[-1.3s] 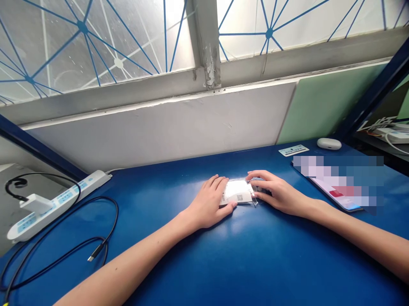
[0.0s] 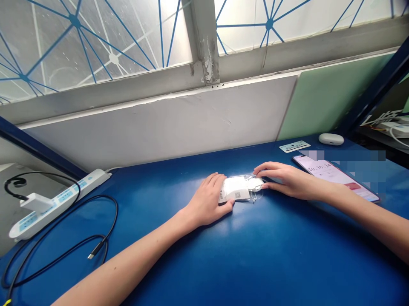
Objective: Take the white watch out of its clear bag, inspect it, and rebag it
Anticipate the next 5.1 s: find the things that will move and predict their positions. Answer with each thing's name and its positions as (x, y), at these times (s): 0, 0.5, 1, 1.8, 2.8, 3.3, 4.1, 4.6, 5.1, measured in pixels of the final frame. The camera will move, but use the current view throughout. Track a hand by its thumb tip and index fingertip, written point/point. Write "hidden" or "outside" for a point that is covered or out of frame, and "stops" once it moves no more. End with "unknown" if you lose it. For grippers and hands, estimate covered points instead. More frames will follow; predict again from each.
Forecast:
white wristwatch: (254, 183) (255, 186) (258, 186) (255, 181) (247, 181) (243, 182) (252, 165) (237, 178) (237, 179)
clear plastic bag with white label: (238, 189) (237, 190) (239, 191) (238, 190) (236, 190) (240, 190) (224, 186) stops
left hand: (233, 201)/(230, 181) (234, 202)/(233, 182) (235, 203)/(233, 183) (232, 202)/(229, 185) (234, 196)/(224, 168) (234, 188)/(237, 176) (251, 194)/(258, 206) (249, 184)/(258, 191) (245, 184)/(259, 193)
right hand: (263, 186)/(255, 182) (257, 195)/(246, 184) (263, 194)/(258, 187) (261, 182)/(254, 178) (256, 187)/(249, 168) (262, 183)/(251, 176) (241, 150)/(245, 158) (228, 163)/(218, 163) (230, 150)/(215, 160)

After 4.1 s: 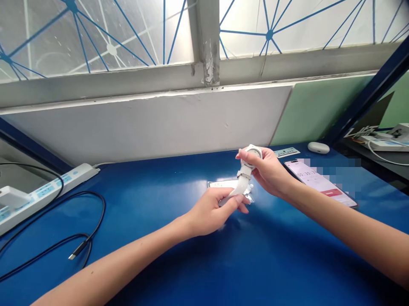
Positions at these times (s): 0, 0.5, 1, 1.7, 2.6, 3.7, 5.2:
white wristwatch: (246, 168) (231, 180) (231, 181) (231, 180) (229, 175) (230, 176) (231, 157)
left hand: (244, 196)/(250, 209) (242, 187)/(250, 194) (239, 186)/(251, 195) (237, 186)/(252, 198) (233, 183)/(244, 194) (243, 186)/(249, 197) (238, 180)/(241, 172)
right hand: (237, 153)/(240, 160) (223, 165)/(213, 164) (225, 152)/(210, 161) (229, 148)/(210, 161) (232, 148)/(212, 154) (220, 159)/(211, 158) (230, 145)/(230, 150)

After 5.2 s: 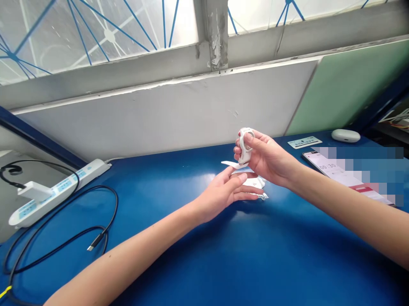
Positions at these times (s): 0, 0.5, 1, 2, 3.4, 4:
white wristwatch: (244, 148) (237, 163) (238, 165) (243, 169) (244, 167) (244, 162)
left hand: (252, 173)/(254, 165) (253, 177)/(253, 183) (257, 178)/(263, 187) (262, 181)/(267, 195) (257, 177)/(262, 190) (253, 172)/(256, 186)
right hand: (244, 133)/(243, 140) (227, 163)/(230, 158) (229, 149)/(224, 157) (240, 135)/(218, 150) (248, 129)/(221, 146) (251, 125)/(225, 142)

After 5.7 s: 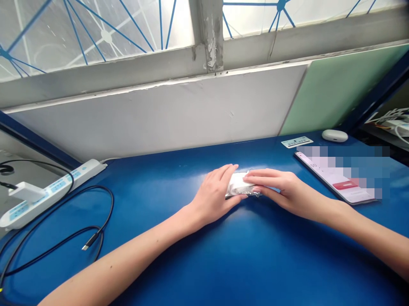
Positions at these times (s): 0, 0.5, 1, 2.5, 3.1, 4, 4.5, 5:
white wristwatch: (242, 179) (244, 179) (252, 179) (250, 182) (248, 182) hidden hidden hidden
left hand: (244, 195)/(239, 169) (234, 197)/(236, 174) (230, 200)/(232, 179) (234, 196)/(235, 177) (236, 195)/(235, 178) (237, 199)/(239, 177) stops
right hand: (259, 188)/(243, 181) (262, 184)/(246, 177) (268, 182)/(256, 178) (264, 183)/(253, 178) (254, 189)/(246, 167) (258, 183)/(249, 179) (256, 194)/(244, 186) (257, 192)/(244, 186)

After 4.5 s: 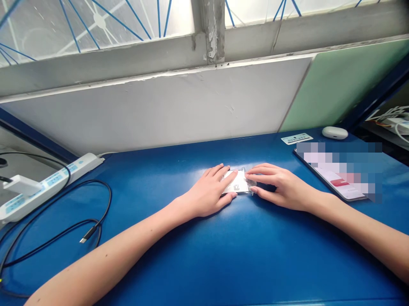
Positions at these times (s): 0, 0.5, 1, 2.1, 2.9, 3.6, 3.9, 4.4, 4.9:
white wristwatch: hidden hidden hidden hidden (250, 171) (244, 183) stops
clear plastic bag with white label: (237, 182) (238, 182) (237, 182) (239, 181) (249, 176) (247, 188) (244, 186) stops
left hand: (236, 196)/(238, 174) (236, 196)/(238, 174) (236, 195)/(239, 173) (235, 191)/(237, 174) (237, 201)/(237, 162) (240, 207)/(238, 174) (237, 199)/(237, 178) (240, 204)/(235, 168) (239, 204)/(234, 169)
right hand: (254, 190)/(242, 182) (255, 188)/(242, 182) (251, 194)/(236, 181) (254, 182)/(241, 173) (261, 161)/(256, 159) (256, 188)/(245, 167) (255, 199)/(243, 168) (253, 198)/(242, 166) (256, 201)/(246, 164)

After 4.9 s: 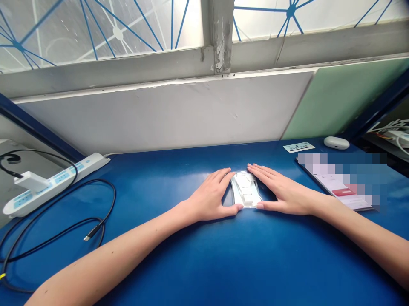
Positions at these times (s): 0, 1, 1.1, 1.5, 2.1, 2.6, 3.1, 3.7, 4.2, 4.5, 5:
white wristwatch: (245, 187) (241, 180) (240, 182) (243, 185) (241, 183) (242, 182) (241, 182) (242, 182) (241, 180) (243, 179) hidden
clear plastic bag with white label: (246, 190) (241, 182) (239, 184) (242, 189) (241, 186) (242, 185) (241, 186) (241, 186) (242, 184) (243, 180) (245, 181)
left hand: (241, 210)/(237, 175) (231, 191)/(234, 174) (235, 195)/(235, 174) (237, 203)/(240, 178) (237, 199)/(234, 175) (236, 203)/(237, 177) (236, 203)/(236, 176) (237, 207)/(235, 175) (233, 193)/(234, 177) (232, 191)/(236, 175) (231, 198)/(234, 164)
right hand: (258, 207)/(248, 169) (257, 183)/(252, 170) (258, 184)/(250, 175) (255, 193)/(246, 173) (255, 198)/(247, 173) (256, 198)/(248, 172) (256, 198)/(247, 172) (257, 197)/(247, 171) (261, 190)/(245, 179) (261, 179)/(256, 178) (258, 176)/(250, 165)

